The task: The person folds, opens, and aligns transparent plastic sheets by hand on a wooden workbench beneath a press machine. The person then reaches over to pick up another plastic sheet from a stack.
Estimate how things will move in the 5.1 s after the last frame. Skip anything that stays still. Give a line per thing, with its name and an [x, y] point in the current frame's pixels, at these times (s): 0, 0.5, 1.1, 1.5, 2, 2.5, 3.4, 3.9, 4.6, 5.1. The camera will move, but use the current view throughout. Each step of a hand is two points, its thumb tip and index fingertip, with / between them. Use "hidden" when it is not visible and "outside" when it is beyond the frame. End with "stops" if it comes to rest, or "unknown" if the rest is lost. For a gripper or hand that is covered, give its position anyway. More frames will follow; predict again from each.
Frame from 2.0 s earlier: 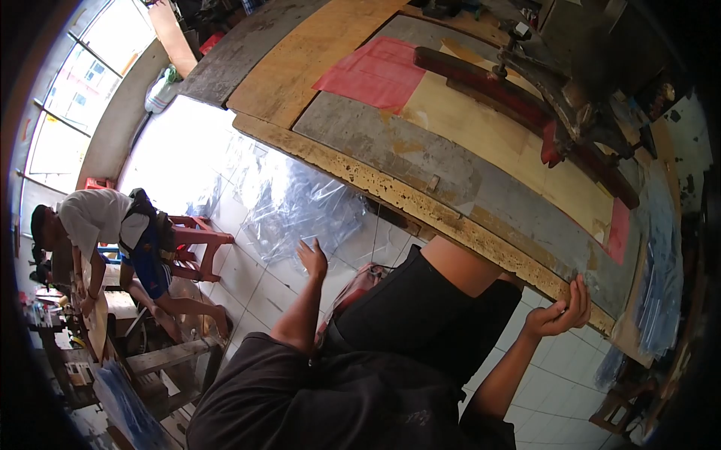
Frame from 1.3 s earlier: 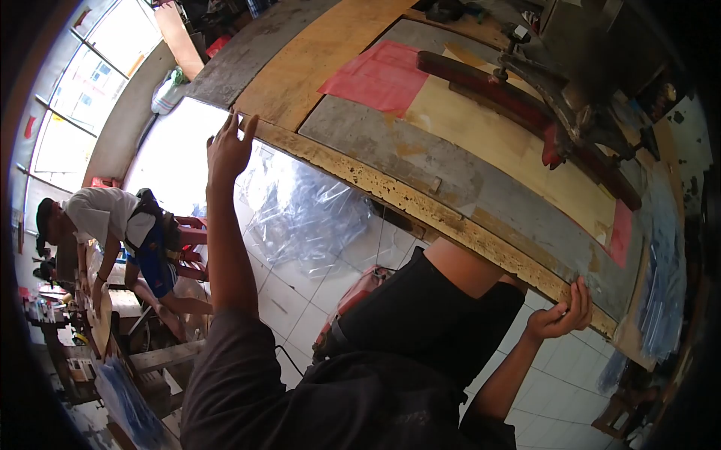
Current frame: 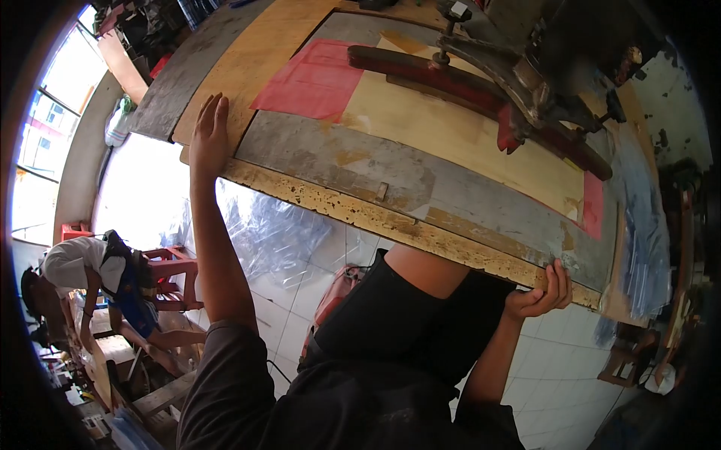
transparent plastic sheet: hidden hidden hidden hidden hidden hidden [636, 270] [634, 277] [630, 292] [596, 347]
left hand: [223, 99]/[218, 97] [225, 101]/[221, 98] [226, 101]/[223, 101] [226, 103]/[224, 102] [225, 103]/[224, 103] [229, 106]/[225, 102] [230, 109]/[225, 102] [231, 110]/[225, 100] [231, 109]/[226, 102] [258, 133]/[240, 103]
right hand: [542, 290]/[550, 266] [544, 292]/[550, 267] [544, 291]/[551, 268] [543, 292]/[549, 269] [543, 291]/[550, 268] [542, 291]/[552, 270] [652, 265]/[653, 270] [652, 299]/[659, 292] [642, 303]/[643, 300] [579, 351]/[578, 341]

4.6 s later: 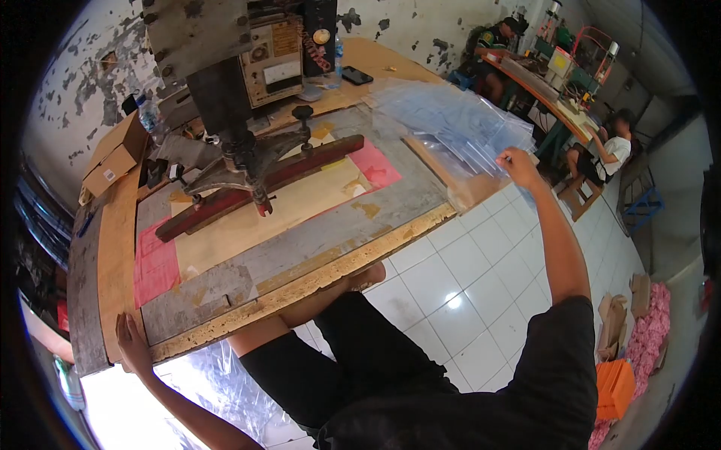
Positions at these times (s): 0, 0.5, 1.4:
transparent plastic sheet: [481, 169] [426, 244] [305, 291]
left hand: [127, 316]/[122, 314] [148, 320]/[127, 308] [247, 306]/[231, 288]
right hand: [498, 161]/[499, 158] [410, 263]/[407, 258] [396, 319]/[387, 266]

